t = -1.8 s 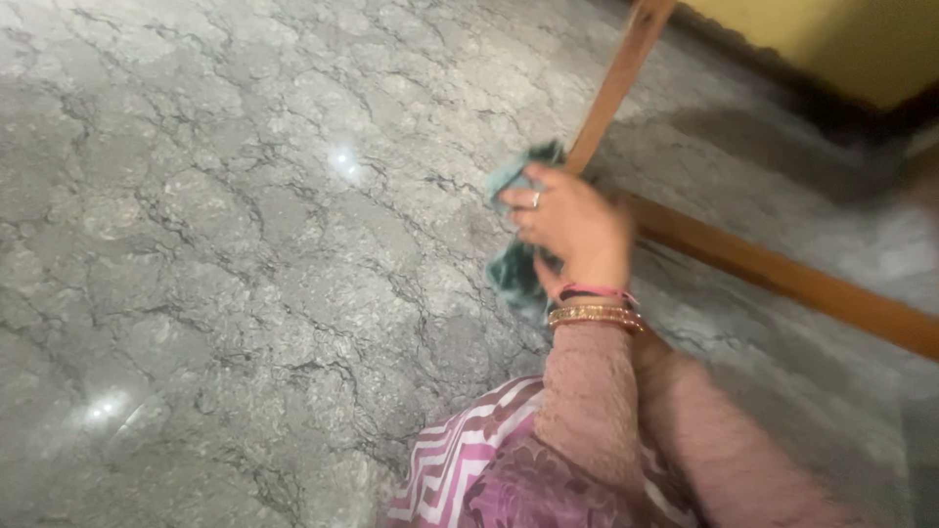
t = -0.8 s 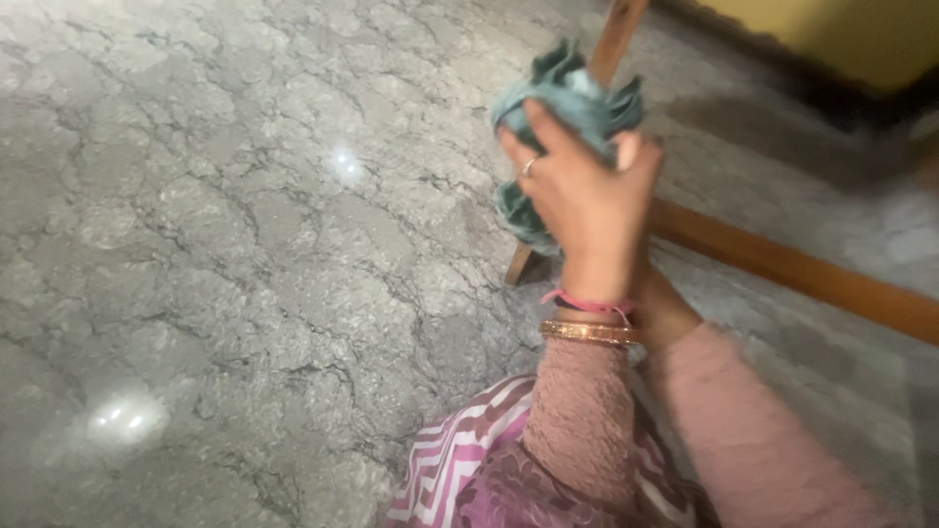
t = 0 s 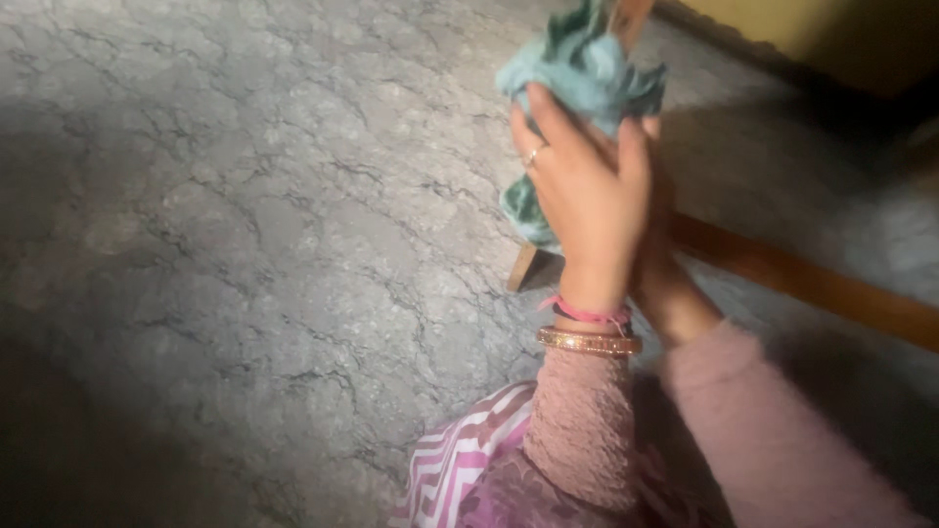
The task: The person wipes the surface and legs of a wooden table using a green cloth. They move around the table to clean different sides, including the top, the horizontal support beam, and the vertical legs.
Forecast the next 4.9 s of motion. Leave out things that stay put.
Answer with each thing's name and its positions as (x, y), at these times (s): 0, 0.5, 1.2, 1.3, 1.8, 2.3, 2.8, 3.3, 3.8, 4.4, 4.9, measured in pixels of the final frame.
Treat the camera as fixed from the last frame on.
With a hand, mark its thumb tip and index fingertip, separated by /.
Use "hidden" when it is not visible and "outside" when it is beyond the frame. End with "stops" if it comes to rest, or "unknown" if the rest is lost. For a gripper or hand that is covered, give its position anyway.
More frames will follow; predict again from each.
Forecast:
green cloth: (578, 91) (566, 123) (538, 156) (539, 155) (621, 45) (564, 122) (600, 68) (599, 96) (602, 56) (669, 39) (580, 101)
left hand: (631, 120)/(528, 81) (615, 137)/(523, 98) (605, 169)/(503, 140) (608, 161)/(510, 129) (707, 130)/(593, 67) (645, 148)/(526, 84) (676, 140)/(567, 85) (680, 147)/(558, 79) (689, 139)/(586, 96) (741, 137)/(604, 41) (667, 137)/(631, 123)
right hand: (608, 155)/(584, 132) (606, 162)/(594, 146) (581, 190)/(557, 174) (580, 186)/(572, 166) (588, 116)/(611, 45) (577, 188)/(593, 149) (607, 170)/(587, 129) (619, 165)/(613, 120) (662, 150)/(578, 124) (580, 152)/(596, 100) (601, 121)/(601, 86)

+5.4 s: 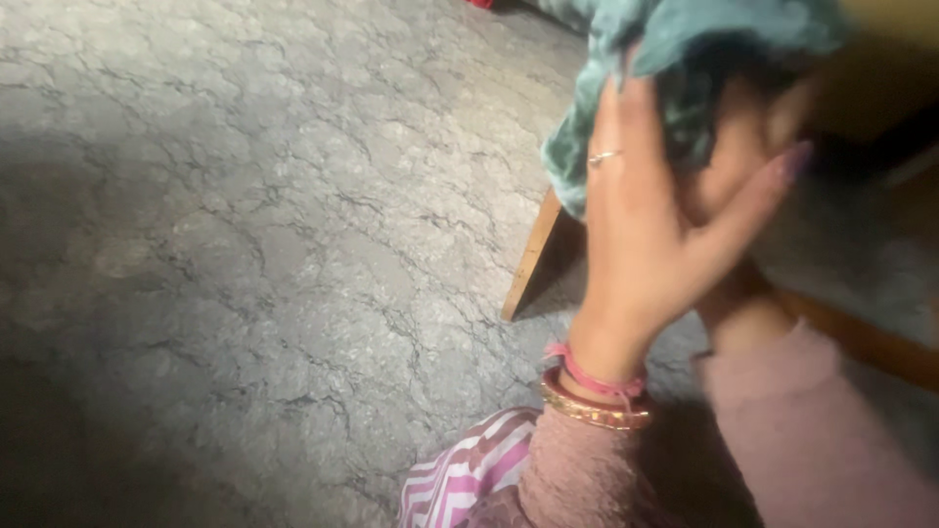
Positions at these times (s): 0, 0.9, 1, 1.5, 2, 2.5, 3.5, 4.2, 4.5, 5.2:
green cloth: (687, 66) (745, 63) (885, 46) outside outside outside outside outside outside outside
left hand: (766, 178)/(636, 92) (842, 204)/(750, 114) (917, 226)/(833, 94) outside outside outside outside outside outside outside
right hand: (653, 141)/(656, 80) (741, 170)/(757, 149) (860, 135)/(881, 124) outside outside outside outside outside outside outside

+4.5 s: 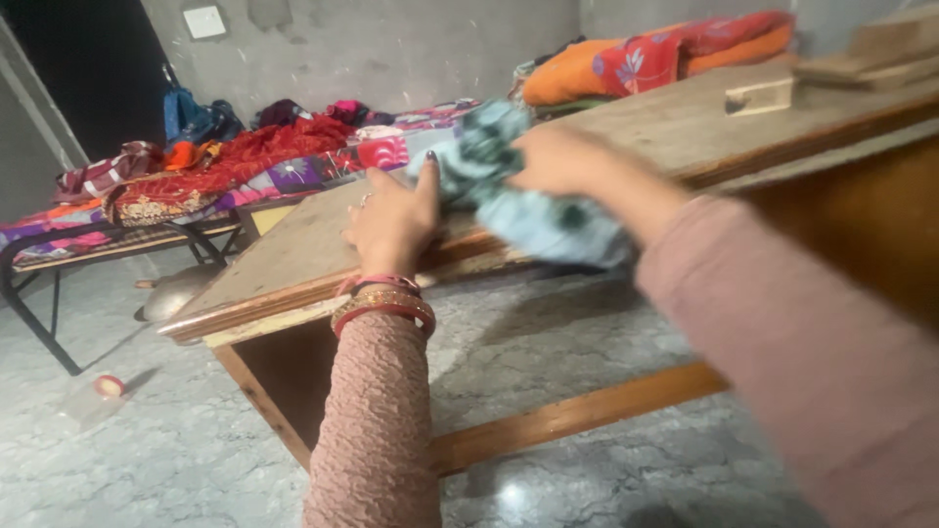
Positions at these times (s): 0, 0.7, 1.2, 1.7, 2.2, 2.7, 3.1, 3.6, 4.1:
green cloth: (514, 183) (492, 192) (635, 136) (502, 191) (633, 148) (502, 197) (644, 142) (505, 192) (628, 148)
left hand: (433, 162)/(368, 169) (444, 167)/(399, 184) (451, 167)/(404, 183) (447, 167)/(406, 186) (455, 167)/(408, 183) (455, 172)/(414, 192) (456, 170)/(409, 183) (447, 168)/(411, 191) (449, 170)/(411, 197)
right hand: (519, 183)/(524, 158) (491, 191)/(496, 162) (639, 132)/(632, 118) (501, 190)/(505, 167) (648, 139)/(636, 118) (490, 196)/(505, 164) (645, 130)/(643, 115) (496, 193)/(512, 164) (634, 144)/(629, 121)

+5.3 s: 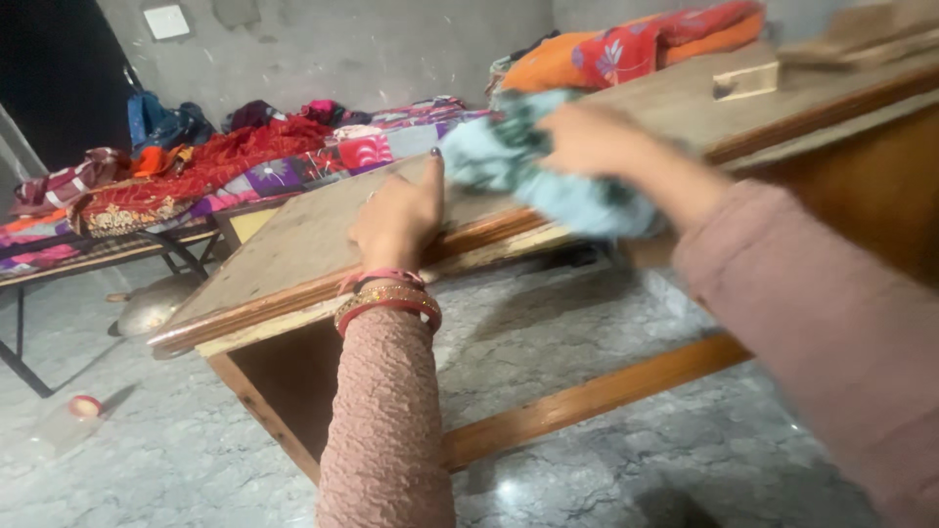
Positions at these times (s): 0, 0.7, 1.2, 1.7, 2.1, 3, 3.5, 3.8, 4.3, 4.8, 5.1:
green cloth: (543, 164) (633, 130) (490, 188) (641, 125) (507, 187) (512, 186) (662, 121) (596, 146) (603, 146) (534, 177) (527, 179)
right hand: (541, 167)/(546, 146) (641, 119)/(639, 103) (483, 185)/(498, 161) (662, 117)/(664, 96) (500, 190)/(513, 167) (510, 186)/(524, 161) (656, 96)/(659, 95) (605, 137)/(602, 124) (605, 136)/(602, 121) (533, 177)/(538, 156) (523, 175)/(529, 154)

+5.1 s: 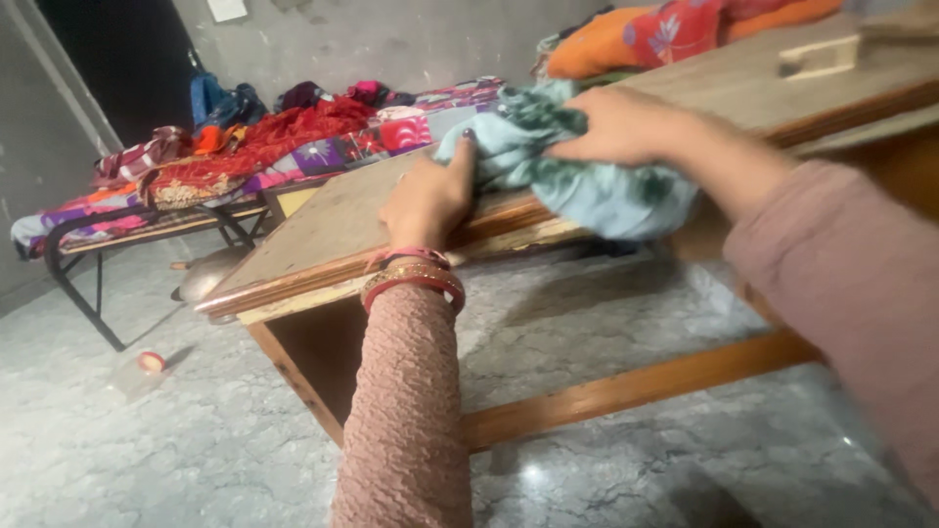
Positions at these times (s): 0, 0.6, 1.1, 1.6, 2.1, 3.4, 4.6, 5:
green cloth: (560, 161) (621, 140) (635, 131) (626, 133) (646, 124) (674, 129) (742, 111) (662, 133)
right hand: (557, 156)/(565, 136) (635, 128)/(625, 109) (637, 117)/(650, 111) (638, 138)/(644, 121) (657, 105)/(658, 90) (711, 115)/(692, 89) (755, 104)/(749, 65) (663, 127)/(666, 107)

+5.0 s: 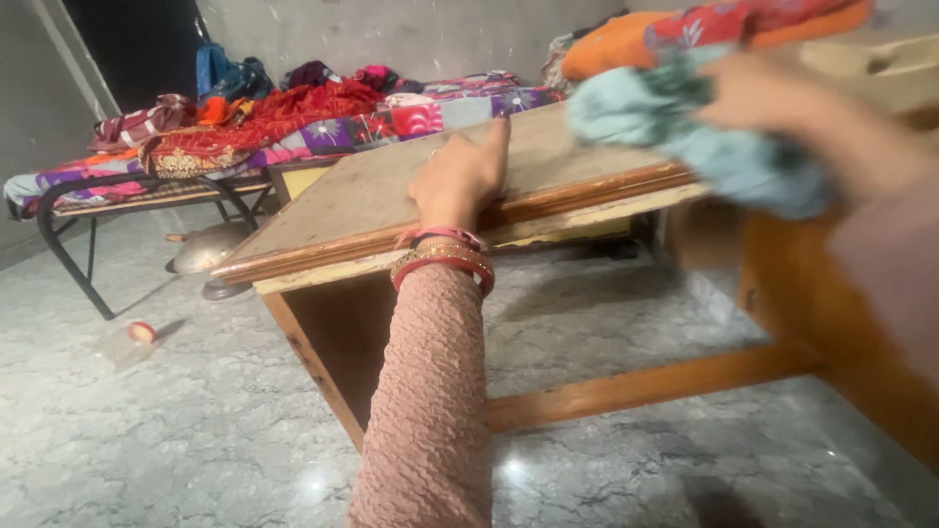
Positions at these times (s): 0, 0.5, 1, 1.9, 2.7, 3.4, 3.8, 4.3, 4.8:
green cloth: (693, 125) (612, 162) (734, 130) (861, 357) (907, 285) (896, 348) (885, 354) outside outside
left hand: (501, 118)/(464, 153) (525, 132)/(480, 148) (654, 182)/(607, 180) (891, 433)/(849, 370) (921, 296)/(870, 276) (916, 355)/(867, 326) (926, 393)/(899, 367) outside outside
right hand: (695, 119)/(698, 98) (609, 164)/(621, 138) (742, 138)/(767, 92) (872, 394)/(897, 365) outside/(928, 399) outside/(910, 395) outside/(919, 396) outside outside/(919, 387)

